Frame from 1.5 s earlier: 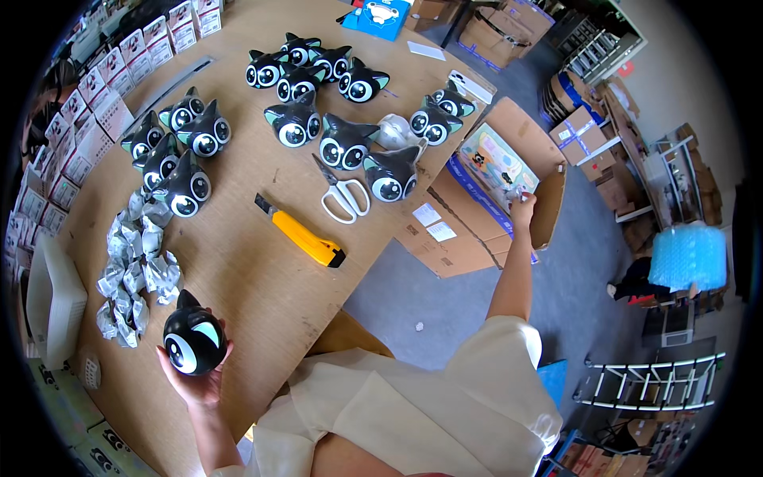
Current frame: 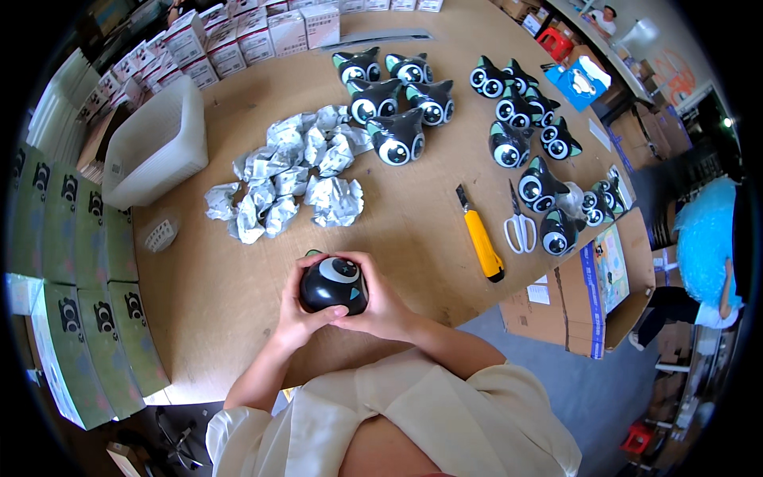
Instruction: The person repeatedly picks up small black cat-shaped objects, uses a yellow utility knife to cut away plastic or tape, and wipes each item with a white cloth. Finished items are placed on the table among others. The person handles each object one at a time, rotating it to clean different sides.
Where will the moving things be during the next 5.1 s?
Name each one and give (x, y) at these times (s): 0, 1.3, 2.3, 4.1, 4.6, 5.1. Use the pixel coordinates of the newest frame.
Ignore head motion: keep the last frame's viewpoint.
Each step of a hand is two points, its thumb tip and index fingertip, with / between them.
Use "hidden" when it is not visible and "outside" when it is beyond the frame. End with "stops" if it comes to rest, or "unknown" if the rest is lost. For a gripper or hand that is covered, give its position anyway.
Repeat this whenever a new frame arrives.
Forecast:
black cat-head capsule: (333, 285) (318, 283) (266, 299) (266, 309) (287, 296) (294, 298)
black cat-face capsule lid: (337, 280) (424, 227) (379, 250) (384, 249) (265, 328) (266, 319)
crumpled silver foil packet: hidden (317, 280) (268, 285) (211, 248) stops
left hand: (345, 311)/(324, 258) (297, 299)/(313, 246) (251, 297)/(261, 262) (263, 336)/(234, 266) (310, 318)/(266, 263) (284, 321)/(277, 261)
right hand: (332, 318)/(339, 257) (410, 251)/(421, 206) (286, 301)/(264, 266) (391, 255)/(408, 208) (305, 334)/(289, 289) (303, 316)/(287, 271)

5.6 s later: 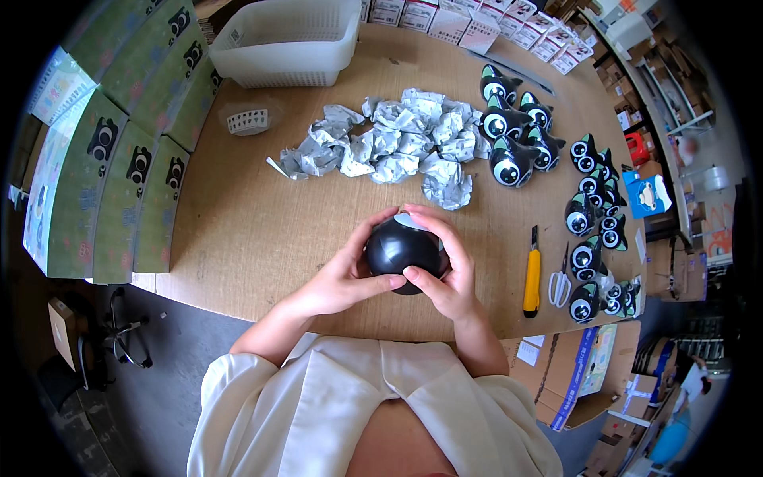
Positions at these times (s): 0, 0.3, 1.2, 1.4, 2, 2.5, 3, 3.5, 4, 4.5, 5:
black cat-head capsule: (402, 252) (405, 253) (405, 271) (408, 282) (398, 279) (448, 254) (569, 243) (608, 229) stops
black cat-face capsule lid: (403, 253) (406, 254) (416, 273) (419, 286) (409, 293) (457, 272) (577, 251) hidden hidden hidden hidden
left hand: (402, 282)/(396, 208) (405, 285)/(400, 209) (408, 322)/(404, 228) (410, 339)/(407, 241) (393, 343)/(384, 229) (416, 304)/(409, 200) (482, 279)/(495, 201) (472, 251)/(488, 225) stops
right hand: (402, 270)/(413, 218) (405, 271)/(419, 220) (404, 317)/(424, 263) (396, 332)/(436, 283) (382, 353)/(414, 305) (421, 302)/(490, 222) (528, 267)/(573, 226) (589, 242)/(613, 228) (584, 240)/(605, 227) (585, 230)/(605, 222) (574, 228)/(598, 191)

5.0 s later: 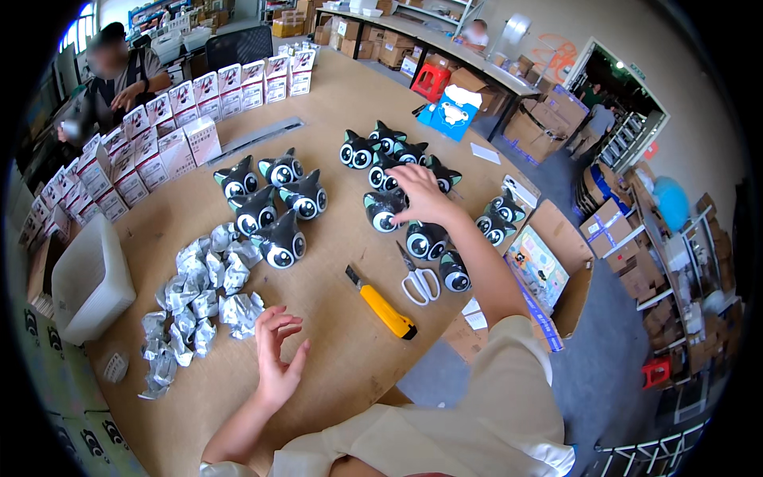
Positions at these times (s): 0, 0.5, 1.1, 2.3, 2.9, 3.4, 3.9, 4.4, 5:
black cat-head capsule: (385, 210) (314, 293) (234, 408) (237, 429) (230, 423) (256, 412) (268, 414) (260, 378) (305, 413)
yellow utility knife: (384, 306) (384, 306) (376, 297) (305, 391) (373, 304) (379, 315) stops
clear plastic wrap: hidden hidden hidden hidden hidden (253, 408) (270, 401) (263, 371) (281, 359)
left hand: (306, 345)/(292, 320) (326, 381)/(267, 322) (259, 433)/(206, 386) (262, 457)/(209, 406) (241, 461)/(202, 388) (279, 437)/(232, 384) (288, 437)/(256, 388) (237, 406)/(236, 357) (270, 438)/(268, 376)
right hand: (396, 223)/(390, 173) (323, 331)/(322, 264) (382, 312)/(385, 290) (329, 388)/(309, 382) (388, 320)/(385, 299) (293, 394)/(274, 373) (291, 373)/(287, 370) (284, 382)/(276, 386) (308, 333)/(299, 336)

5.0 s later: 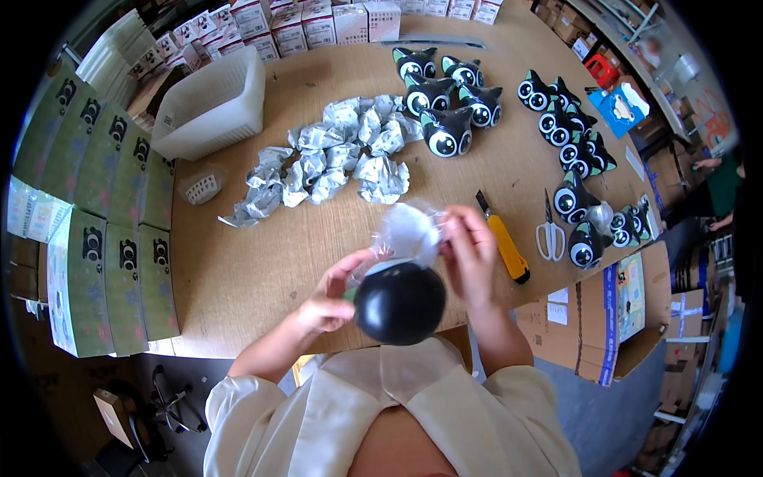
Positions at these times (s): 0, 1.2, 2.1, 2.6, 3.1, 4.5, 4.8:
black cat-head capsule: (398, 302) (430, 233) (486, 230) (459, 241) (443, 248) (401, 238) (379, 262)
black cat-face capsule lid: (401, 304) (425, 235) (490, 241) (470, 248) (452, 252) (460, 242) (465, 242)
crumpled silver foil packet: hidden hidden hidden hidden hidden (403, 233) (381, 258)
clear plastic wrap: (409, 234) (582, 237) hidden hidden hidden hidden hidden
left hand: (351, 311)/(378, 249) (402, 188)/(445, 208) (481, 227)/(468, 205) (463, 284)/(456, 188) (442, 283)/(442, 226) (366, 219)/(397, 204) (375, 261)/(381, 220)
right hand: (451, 218)/(440, 218) (630, 266)/(626, 260) (489, 287)/(544, 231) (441, 272)/(480, 217) (428, 275)/(457, 225) (450, 265)/(460, 211) (385, 301)/(363, 218)

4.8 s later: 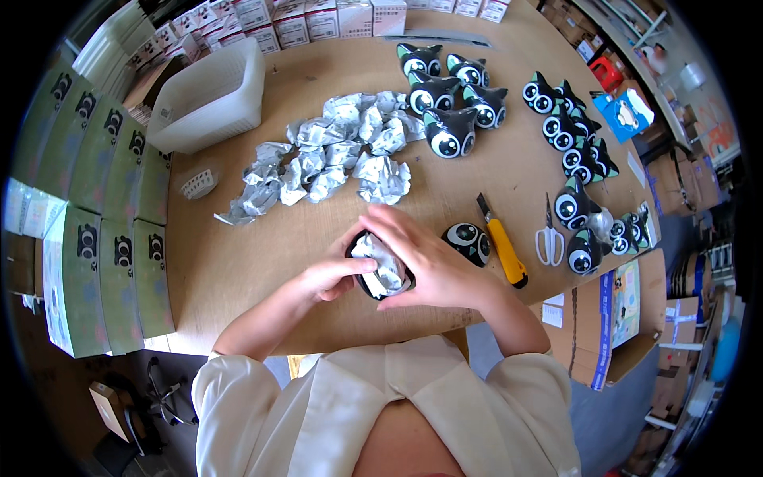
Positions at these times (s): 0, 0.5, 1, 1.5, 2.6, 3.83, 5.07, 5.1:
black cat-head capsule: (379, 264) (317, 271) (238, 280) (271, 278) (373, 253) (380, 284) (372, 279) (373, 279)
black cat-face capsule lid: (466, 244) (466, 244) (466, 244) hidden (394, 249) (405, 284) (383, 298) (383, 298)
crumpled silver foil packet: (381, 261) (355, 239) (300, 230) (345, 228) stops
left hand: (375, 264)/(382, 220) (302, 277)/(319, 239) (221, 288)/(233, 253) (250, 296)/(266, 239) (386, 290)/(367, 214) (402, 320)/(372, 258) (394, 349)/(319, 235) (395, 348)/(318, 231)
right hand: (384, 305)/(365, 221) (355, 268)/(344, 211) (301, 256)/(283, 190) (413, 218)/(430, 180) (393, 274)/(404, 220) (400, 323)/(422, 264) (384, 317)/(382, 315) (380, 315)/(373, 321)

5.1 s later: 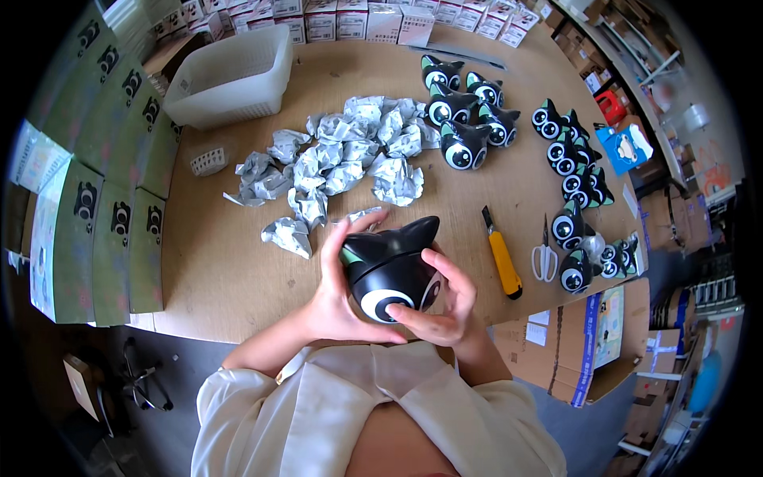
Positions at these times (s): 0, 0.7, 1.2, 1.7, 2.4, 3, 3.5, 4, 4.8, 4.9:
black cat-head capsule: (391, 271) (397, 302) (396, 305) (393, 249) (546, 172) (537, 129) stops
black cat-face capsule lid: (397, 291) (395, 323) (394, 326) (394, 246) (537, 180) (531, 133) stops
black cat-head capsule: (569, 225) (569, 225) (569, 225) (569, 225) (569, 225) (569, 225) (568, 229) (447, 269) (398, 264) (399, 267)
yellow utility knife: (502, 256) (502, 256) (502, 256) (502, 256) (502, 256) (502, 256) (502, 256) (502, 256) (465, 295) (467, 291)
left hand: (402, 342)/(345, 217) (390, 357)/(359, 266) (391, 362)/(354, 269) (363, 217)/(395, 227) (431, 219)/(426, 190) (419, 201)/(416, 175) (430, 219)/(431, 190) (442, 311)/(440, 227) (392, 298)/(395, 230) (391, 299)/(395, 235)
right hand: (388, 309)/(387, 312) (397, 359)/(429, 247) (401, 362)/(424, 248) (415, 256)/(415, 220) (528, 206)/(560, 162) (526, 144)/(547, 117) (559, 248)/(569, 198) (438, 290)/(459, 248) (471, 312)/(469, 290) (476, 312)/(471, 290)

